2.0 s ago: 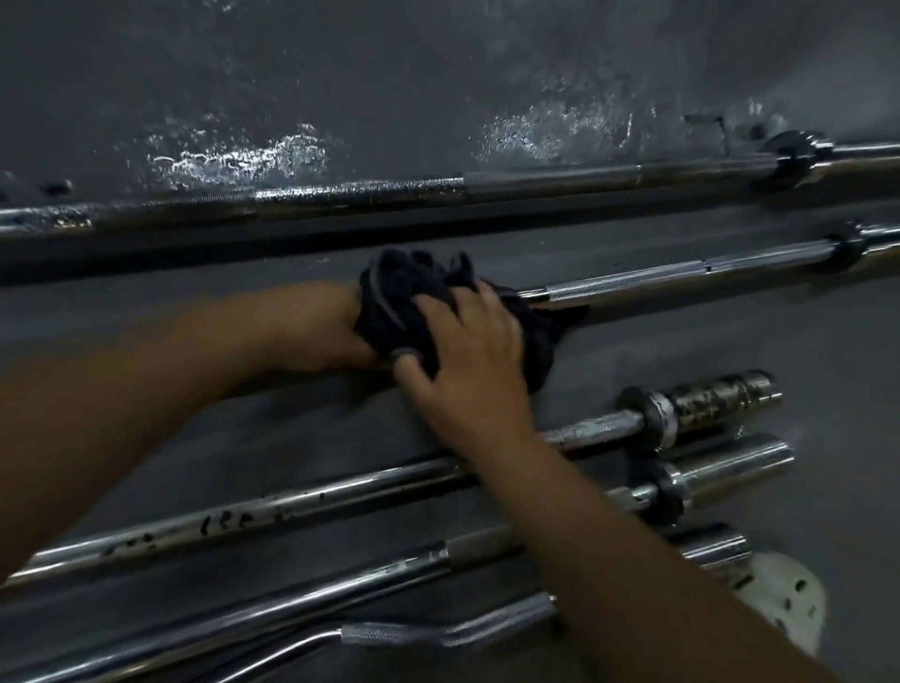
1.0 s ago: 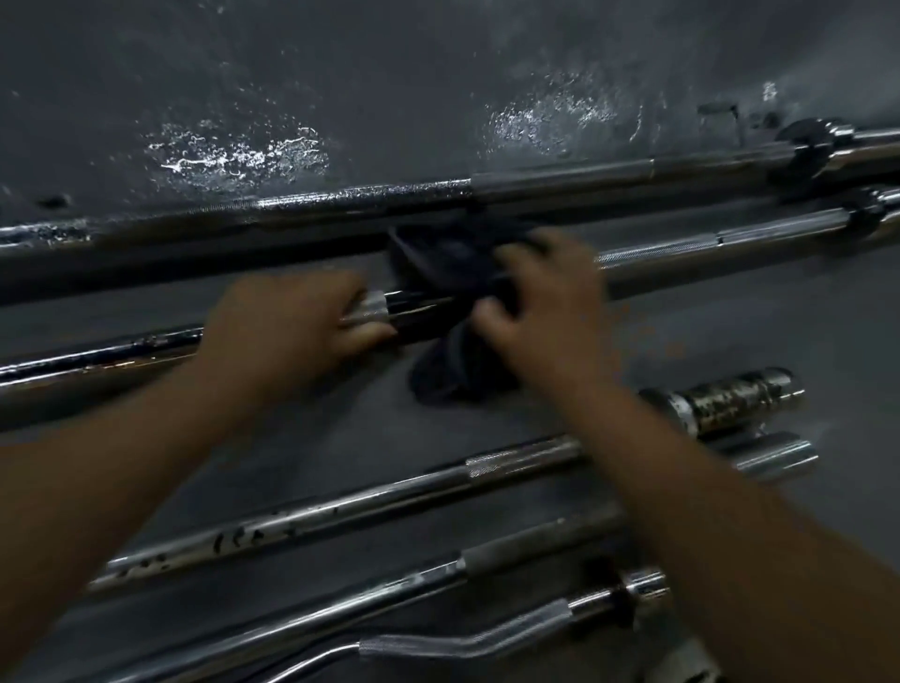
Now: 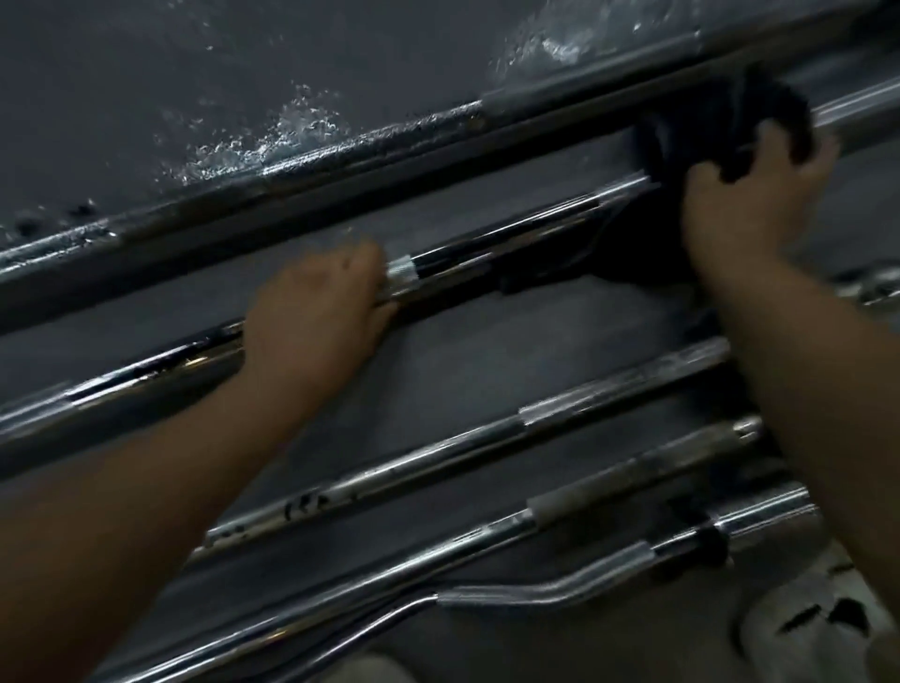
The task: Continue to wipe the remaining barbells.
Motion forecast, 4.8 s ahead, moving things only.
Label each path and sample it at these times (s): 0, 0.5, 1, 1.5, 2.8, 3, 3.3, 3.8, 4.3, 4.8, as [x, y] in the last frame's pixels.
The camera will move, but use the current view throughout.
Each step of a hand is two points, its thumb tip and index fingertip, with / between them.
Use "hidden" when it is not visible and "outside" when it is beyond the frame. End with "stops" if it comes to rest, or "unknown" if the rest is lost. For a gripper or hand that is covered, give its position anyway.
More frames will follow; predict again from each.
dark navy cloth: [682, 176] [688, 222] [703, 191] [703, 193] [570, 201] [563, 210] [530, 235] [472, 252] [623, 218] [673, 234]
long straight chrome barbell: [352, 292] [382, 352] [354, 315] [354, 297] [353, 292] [349, 293] [348, 292] [349, 287] [345, 292] [366, 327]
left hand: [388, 303]/[366, 277] [433, 373]/[403, 313] [405, 317]/[385, 294] [396, 308]/[389, 281] [404, 302]/[383, 281] [395, 304]/[372, 290] [395, 305]/[360, 295] [391, 301]/[366, 290] [403, 298]/[379, 286] [422, 385]/[377, 300]
right hand: [699, 163]/[741, 122] [671, 194]/[716, 170] [634, 187]/[646, 186] [650, 198]/[681, 183] [661, 146]/[700, 75] [462, 203]/[484, 201] [679, 169]/[705, 119] [429, 275]/[463, 238] [544, 202]/[594, 159] [741, 170]/[759, 137]

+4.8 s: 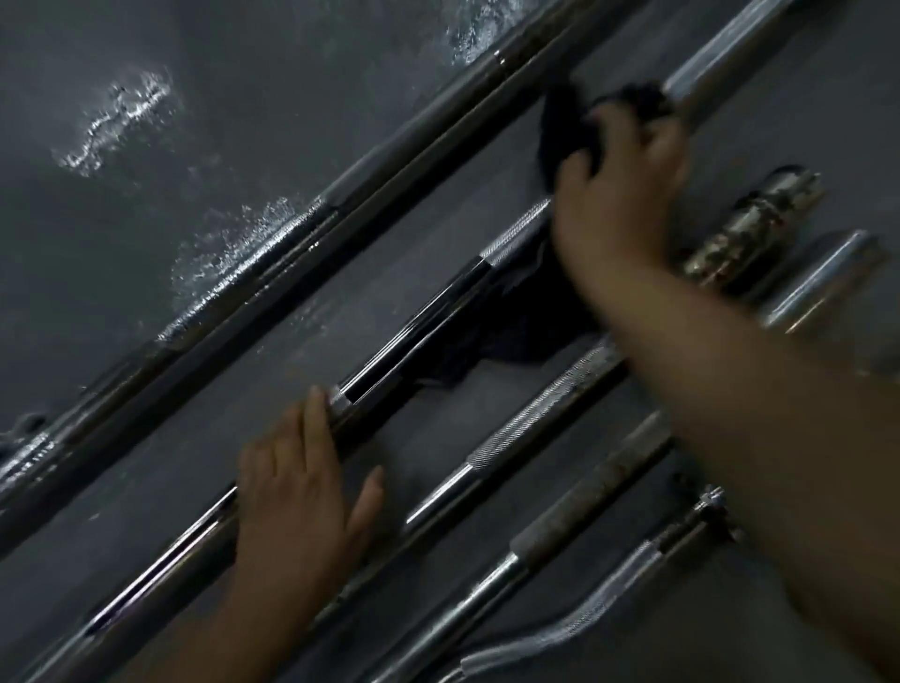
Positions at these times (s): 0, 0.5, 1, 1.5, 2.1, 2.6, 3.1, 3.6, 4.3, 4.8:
dark navy cloth: [555, 232] [553, 249] [479, 271] [461, 263] [586, 173] [568, 175] [415, 287] [468, 222] [384, 295] [383, 341]
long straight chrome barbell: [300, 434] [296, 439] [262, 389] [267, 393] [308, 451] [298, 442] [275, 421] [269, 419] [270, 417] [273, 424]
left hand: [369, 468]/[306, 402] [375, 446]/[321, 403] [320, 374]/[288, 363] [320, 407]/[279, 364] [423, 473]/[316, 403] [420, 471]/[324, 383] [398, 440]/[299, 358] [392, 438]/[295, 348] [380, 450]/[298, 352] [385, 447]/[307, 376]
right hand: [581, 156]/[590, 117] [577, 235]/[596, 189] [553, 129]/[568, 87] [520, 222]/[491, 153] [614, 162]/[634, 102] [525, 233]/[550, 179] [393, 400]/[369, 361] [420, 278]/[409, 240] [426, 341]/[339, 276] [421, 362]/[386, 336]

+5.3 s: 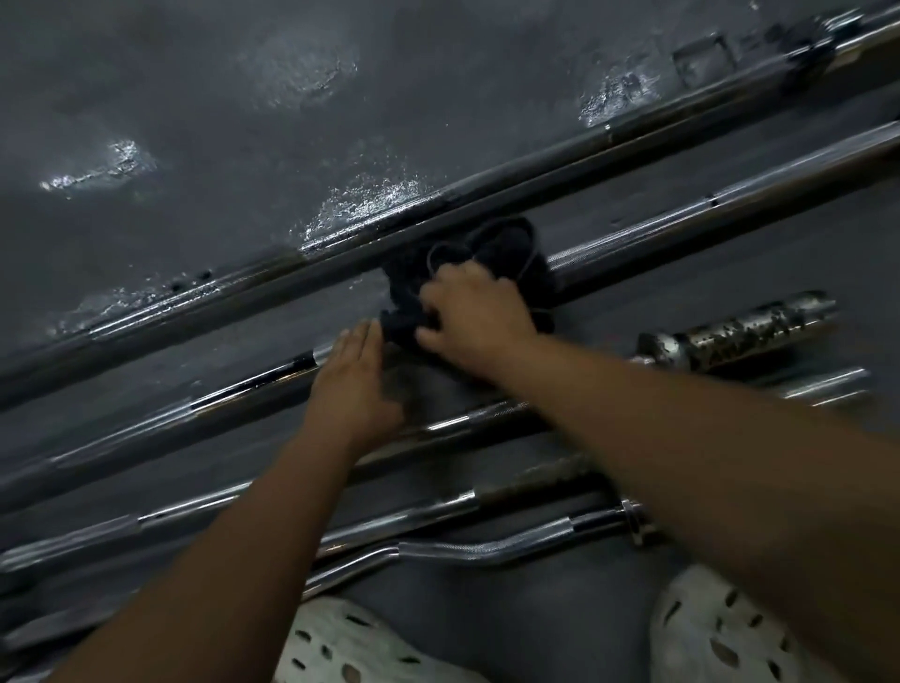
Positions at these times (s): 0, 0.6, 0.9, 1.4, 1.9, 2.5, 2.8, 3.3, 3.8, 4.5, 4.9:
dark navy cloth: [471, 282] [452, 322] [515, 295] [550, 283] [458, 312] [455, 325] [364, 351] [317, 370] [337, 358] [322, 362] [313, 365]
long straight chrome barbell: [354, 342] [337, 354] [354, 345] [366, 348] [368, 350] [362, 341] [367, 347] [372, 342] [361, 343] stops
left hand: [395, 402]/[372, 319] [378, 361]/[368, 345] [380, 354]/[366, 342] [369, 364]/[358, 345] [368, 362]/[356, 342] [256, 409]/[234, 393] [237, 413]/[204, 408] [238, 416]/[209, 403] [242, 410]/[212, 408] [238, 417]/[207, 409] [239, 421]/[212, 412]
right hand: [412, 326]/[425, 300] [434, 313]/[449, 303] [518, 254]/[535, 257] [590, 247]/[619, 197] [486, 301]/[479, 251] [449, 285]/[461, 238] [272, 374]/[298, 349] [217, 396]/[244, 389] [260, 382]/[277, 356] [311, 374]/[311, 348] [225, 408]/[245, 376]

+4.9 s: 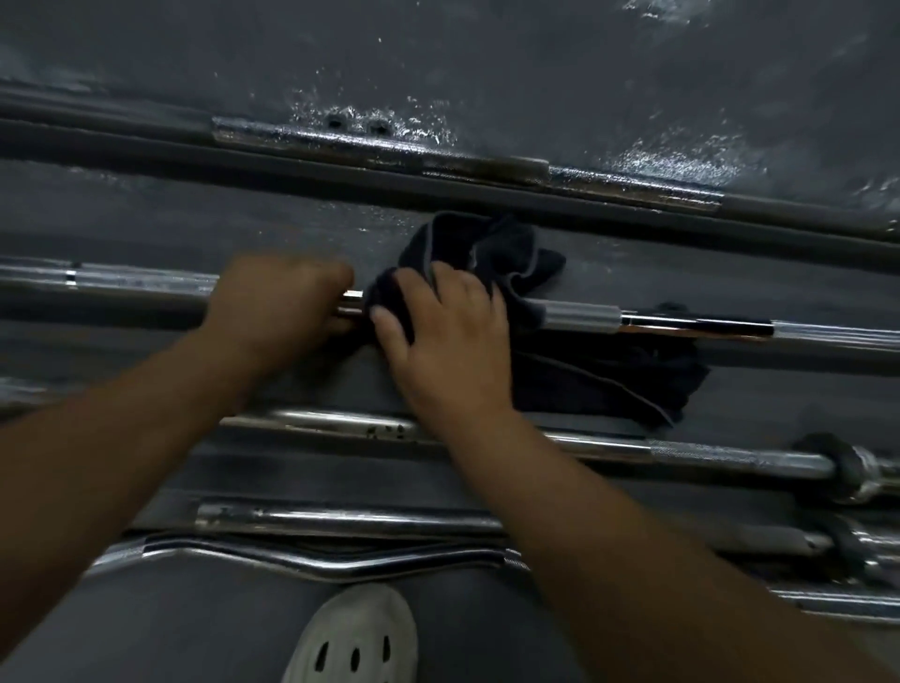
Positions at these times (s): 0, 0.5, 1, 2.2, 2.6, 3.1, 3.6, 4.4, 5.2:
dark navy cloth: [513, 313] [496, 317] [494, 313] [483, 304] [501, 313] [548, 325] [569, 339] [494, 308] [612, 331]
long straight chrome barbell: [567, 315] [565, 310] [567, 307] [567, 313] [566, 316] [564, 318] [568, 317] [564, 280] [569, 281]
left hand: [361, 330]/[331, 305] [358, 331]/[331, 322] [343, 309]/[326, 282] [343, 330]/[315, 299] [356, 322]/[317, 298] [363, 310]/[321, 265] [351, 340]/[321, 247] [320, 298]/[320, 200] [308, 292]/[306, 243]
right hand: [383, 314]/[403, 282] [356, 296]/[377, 276] [327, 284]/[365, 274] [391, 332]/[404, 291] [372, 295]/[384, 282] [440, 297]/[465, 274] [528, 312]/[538, 292] [387, 291]/[374, 240] [700, 313]/[698, 282]

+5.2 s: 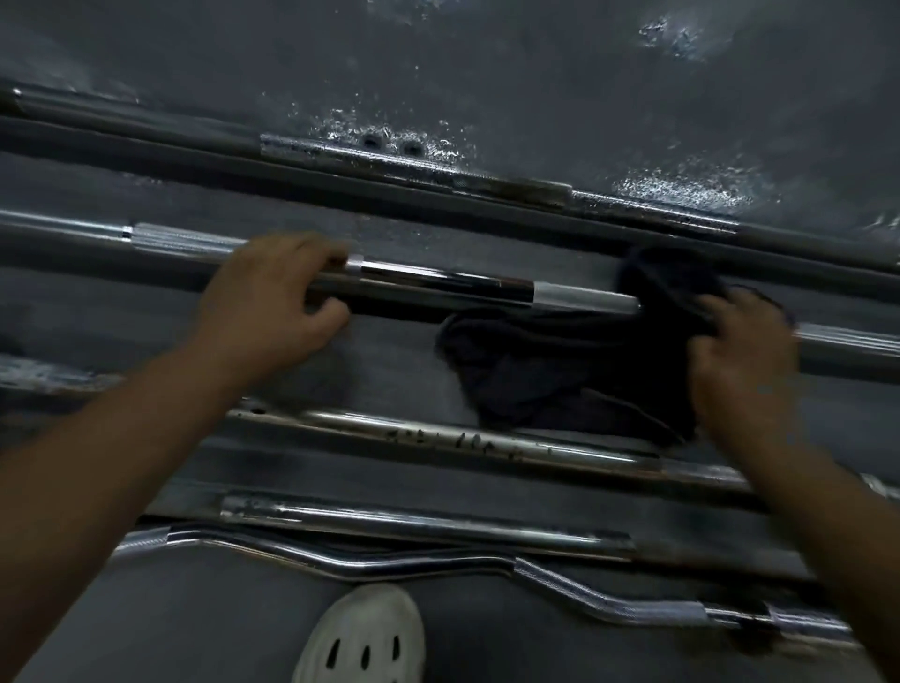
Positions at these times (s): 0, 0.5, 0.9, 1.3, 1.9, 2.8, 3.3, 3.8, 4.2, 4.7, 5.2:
dark navy cloth: [626, 349] [522, 345] [518, 340] [592, 344] [580, 348] [559, 343] [507, 301] [559, 353] [447, 306] [581, 348] [566, 358]
long straight chrome barbell: [588, 300] [579, 361] [581, 314] [588, 276] [571, 292] [595, 329] [585, 285] [604, 341] [583, 332] [589, 300] [583, 356]
left hand: [340, 299]/[339, 252] [351, 324]/[336, 274] [342, 264]/[342, 199] [363, 275]/[344, 209] [332, 350]/[351, 236] [364, 342]/[322, 240] [380, 303]/[340, 212] [347, 385]/[320, 272] [350, 351]/[327, 258] [366, 314]/[339, 231] [350, 361]/[336, 313]
right hand: [712, 336]/[710, 306] [470, 372]/[469, 328] [372, 301]/[378, 268] [634, 289]/[645, 267] [564, 313]/[531, 254] [546, 350]/[554, 319] [412, 301]/[430, 236] [575, 357]/[576, 312] [365, 322]/[380, 269] [568, 308]/[579, 291] [569, 354]/[582, 329]

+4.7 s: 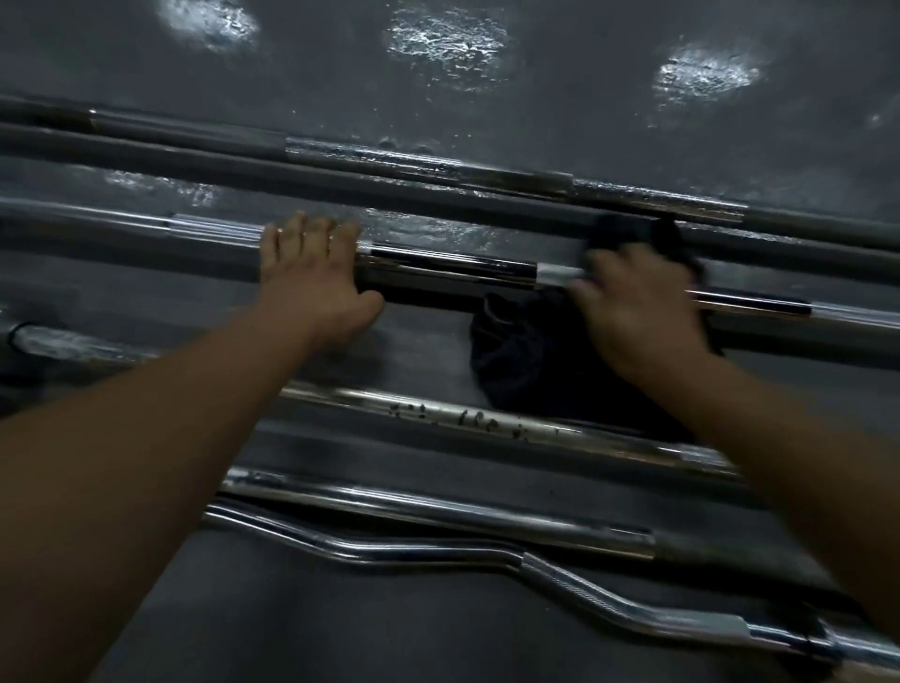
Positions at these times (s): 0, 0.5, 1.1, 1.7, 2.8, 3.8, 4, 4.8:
dark navy cloth: [591, 331] [576, 341] [597, 342] [586, 348] [563, 324] [593, 300] [650, 315] [456, 335]
long straight chrome barbell: [596, 282] [591, 335] [591, 300] [588, 359] [591, 289] [596, 292] [597, 304] [585, 343]
left hand: [375, 296]/[354, 223] [357, 335]/[348, 297] [350, 299]/[369, 251] [342, 385]/[344, 300] [359, 291]/[371, 234] [357, 303]/[369, 227] [361, 320]/[369, 239] [322, 368]/[337, 284]
right hand: [575, 290]/[586, 274] [577, 334]/[591, 314] [624, 304]/[635, 286] [592, 341]/[609, 333] [498, 286]/[491, 267] [552, 343]/[549, 264] [576, 302]/[586, 249] [441, 367]/[435, 286]

